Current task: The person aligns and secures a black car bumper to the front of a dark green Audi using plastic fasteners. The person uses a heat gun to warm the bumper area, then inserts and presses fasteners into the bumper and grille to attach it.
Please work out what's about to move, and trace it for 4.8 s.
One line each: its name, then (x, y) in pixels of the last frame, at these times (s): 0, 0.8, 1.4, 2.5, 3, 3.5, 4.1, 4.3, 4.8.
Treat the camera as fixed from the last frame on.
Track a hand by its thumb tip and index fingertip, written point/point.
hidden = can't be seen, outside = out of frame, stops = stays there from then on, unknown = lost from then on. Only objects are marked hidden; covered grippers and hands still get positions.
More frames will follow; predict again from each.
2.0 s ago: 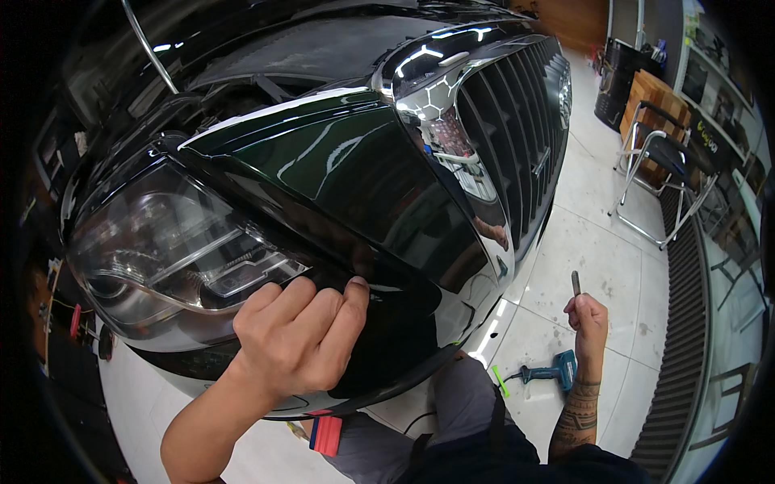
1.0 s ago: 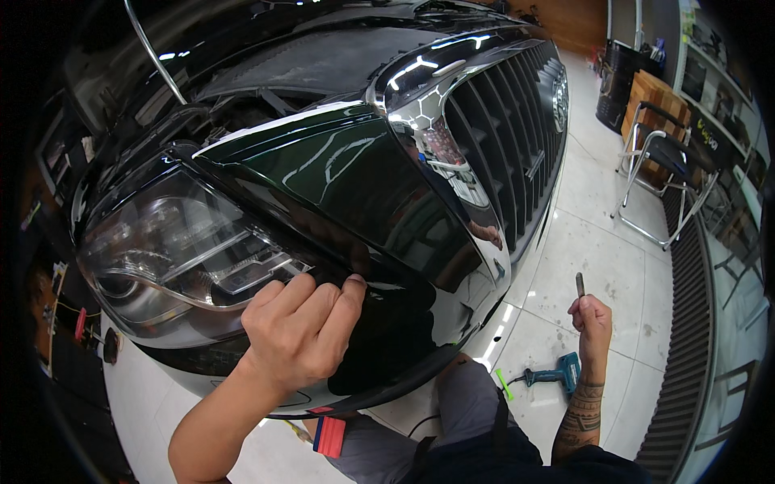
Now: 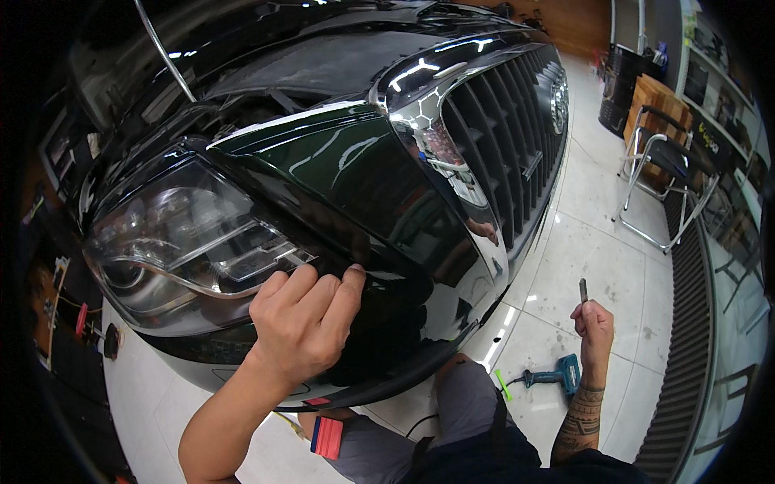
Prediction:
dark gray tucking stick: (584, 293) (589, 296) hidden (597, 297) (340, 455) (286, 459) (301, 433) (328, 414) (361, 364)
left hand: (344, 288)/(352, 269) (342, 290)/(353, 270) (344, 285)/(347, 268) (252, 459)/(243, 456) (358, 447)/(364, 437) (291, 460)/(322, 459) (305, 437)/(335, 439) (342, 419)/(363, 426) (378, 369)/(405, 366)

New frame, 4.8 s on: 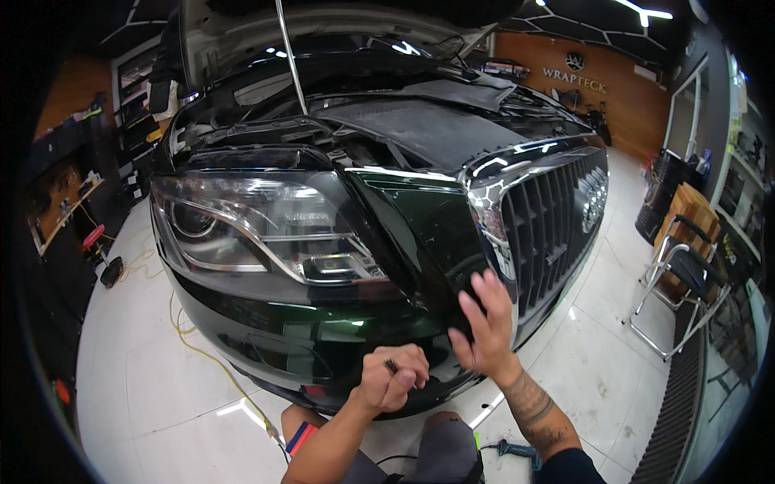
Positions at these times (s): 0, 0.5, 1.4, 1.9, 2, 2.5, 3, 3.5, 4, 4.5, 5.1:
red squeegee with blue edge: (302, 439) (302, 439) (302, 439) (302, 439) (302, 439) outside outside outside hidden outside outside
dark gray tucking stick: (392, 367) (390, 352) (397, 365) (345, 466) (366, 476) hidden hidden hidden hidden hidden outside
silver utility knife: hidden hidden hidden hidden hidden (450, 357) (410, 448) outside (458, 473) outside hidden
left hand: (409, 370)/(422, 380) (415, 351)/(426, 360) (394, 351)/(419, 367) (367, 454)/(374, 431) (391, 461)/(377, 443) outside outside/(385, 478) (432, 481)/outside outside outside outside
right hand: (455, 328)/(460, 295) (440, 309)/(439, 262) (397, 153)/(408, 184) (391, 465)/(384, 444) (389, 472)/(381, 460) (472, 341)/(473, 334) (442, 447)/(431, 439) outside (516, 461)/(487, 462) outside outside

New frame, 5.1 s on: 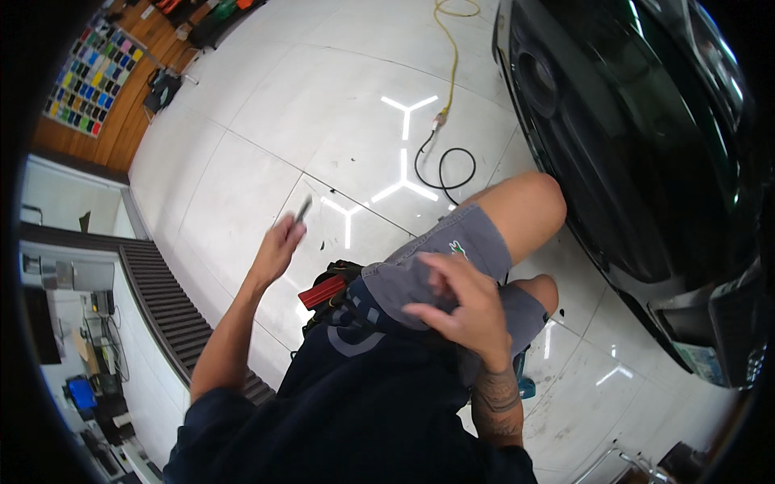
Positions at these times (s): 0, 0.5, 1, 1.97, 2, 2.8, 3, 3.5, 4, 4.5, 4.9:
teal Makita heat gun: (524, 382) (524, 382) (524, 382) (511, 392) (511, 391) (617, 478) outside hidden hidden hidden hidden
dark gray tucking stick: (303, 211) (329, 268) (326, 276) hidden hidden hidden hidden hidden hidden hidden hidden
left hand: (304, 227)/(298, 236) (324, 276)/(321, 275) (312, 273)/(312, 273) (332, 115)/(333, 114) (335, 95)/(336, 92) (691, 153)/(725, 147) (699, 165)/(731, 157) (697, 180)/(730, 164) (700, 172)/(726, 155) unknown
right hand: (411, 305)/(422, 258) (532, 309)/(538, 299) (543, 344)/(542, 343) (517, 373)/(512, 368) (515, 372)/(511, 367) outside/(574, 464) outside unknown

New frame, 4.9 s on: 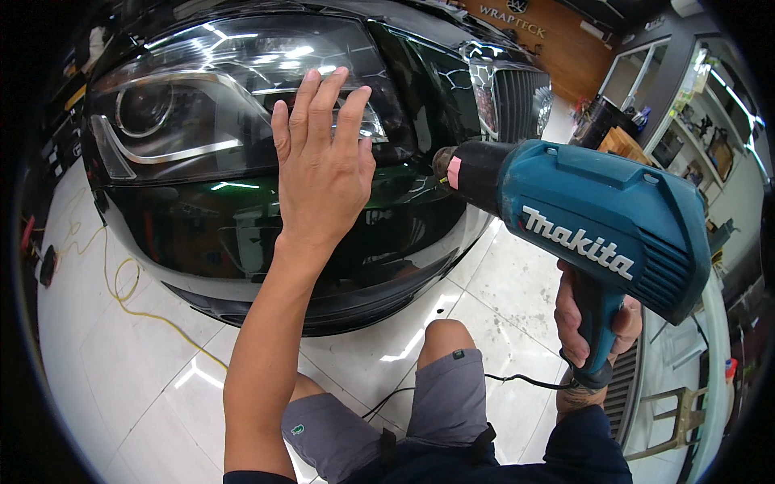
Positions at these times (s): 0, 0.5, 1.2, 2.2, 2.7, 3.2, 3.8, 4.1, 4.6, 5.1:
teal Makita heat gun: (596, 226) (597, 227) (600, 225) (532, 372) (517, 371) (511, 374) (508, 378) (512, 379) (517, 403) (504, 410)
left hand: (359, 141)/(368, 90) (358, 140)/(365, 91) (363, 214)/(377, 200) (393, 232)/(396, 218) (423, 237)/(424, 203) (421, 246)/(415, 223) (423, 244)/(413, 221) (427, 248)/(420, 231) (350, 211)/(352, 188) (351, 220)/(367, 182)
right hand: (630, 308)/(561, 255) (629, 311)/(563, 253) (637, 302)/(563, 256) (530, 386)/(524, 388) (517, 386)/(513, 388) (511, 391)/(505, 393) (509, 393)/(504, 395) (512, 392)/(506, 394) (515, 410)/(508, 415) (496, 423)/(496, 428)

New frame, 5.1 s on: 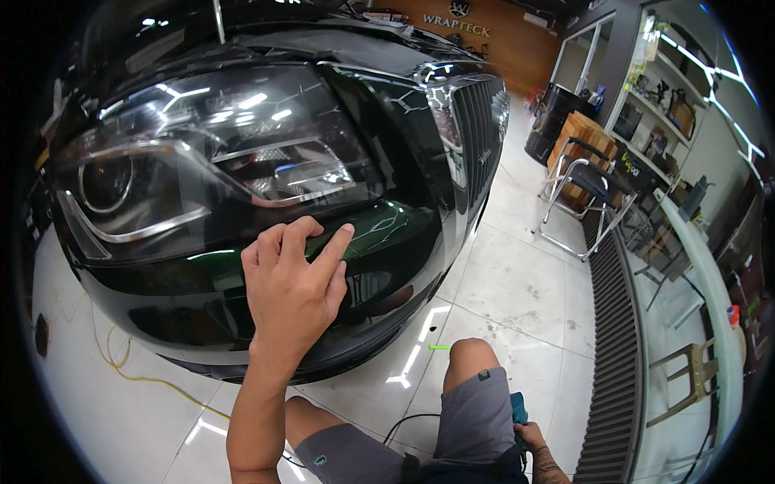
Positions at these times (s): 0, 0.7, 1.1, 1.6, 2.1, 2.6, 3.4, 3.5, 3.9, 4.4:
teal Makita heat gun: (518, 411) (499, 392) (501, 386) (508, 386) (508, 389) (502, 393) stops
left hand: (336, 269)/(346, 231) (354, 207)/(340, 205) (379, 190)/(366, 187) (295, 224)/(249, 217) (148, 237)/(131, 231) (437, 261)/(436, 251) (349, 176)/(324, 104) (347, 170)/(330, 114) (644, 427)/(650, 414) (382, 102)/(383, 57)
right hand: (513, 425)/(514, 430) (482, 410)/(496, 403) (480, 405)/(486, 401) (477, 397)/(483, 391) (474, 406)/(480, 400) (481, 413)/(486, 409) (403, 170)/(418, 135) (399, 166)/(414, 133) stops

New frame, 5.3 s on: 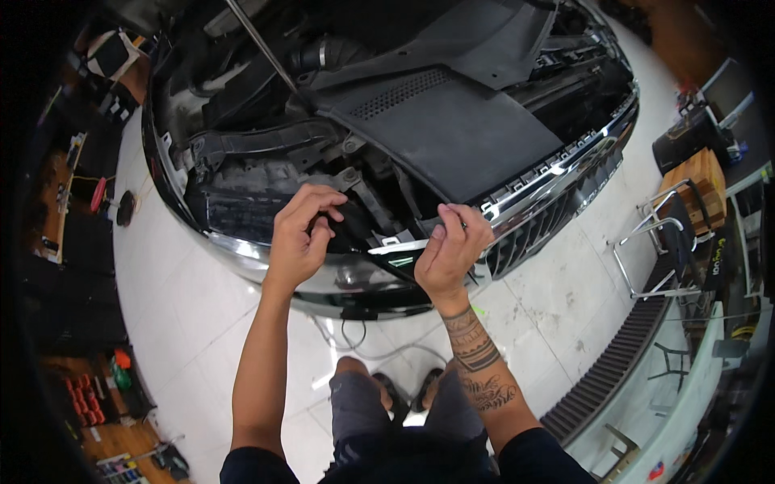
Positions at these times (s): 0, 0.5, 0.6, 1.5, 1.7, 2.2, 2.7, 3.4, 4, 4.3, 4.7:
lime green plastic stick: (472, 313) (472, 313) (472, 313) (472, 313) (472, 313) (472, 313) (472, 313) (472, 313) (485, 337) (540, 431) (593, 479)
left hand: (320, 223)/(343, 202) (323, 214)/(330, 203) (317, 215)/(323, 203) (304, 239)/(298, 224) (297, 246)/(289, 226) (311, 244)/(305, 222) (373, 333)/(360, 330) (592, 363)/(584, 365) (571, 408)/(567, 409) (544, 414)/(538, 406) (596, 462)/(590, 457)
right hand: (432, 223)/(439, 201) (453, 361)/(458, 342) (483, 417)/(485, 411) (626, 332)/(621, 334) (673, 228)/(668, 226) (604, 95)/(594, 97) (592, 64)/(583, 74) (519, 317)/(521, 316) (492, 329)/(487, 325) (555, 409)/(551, 404) (565, 379)/(557, 375)

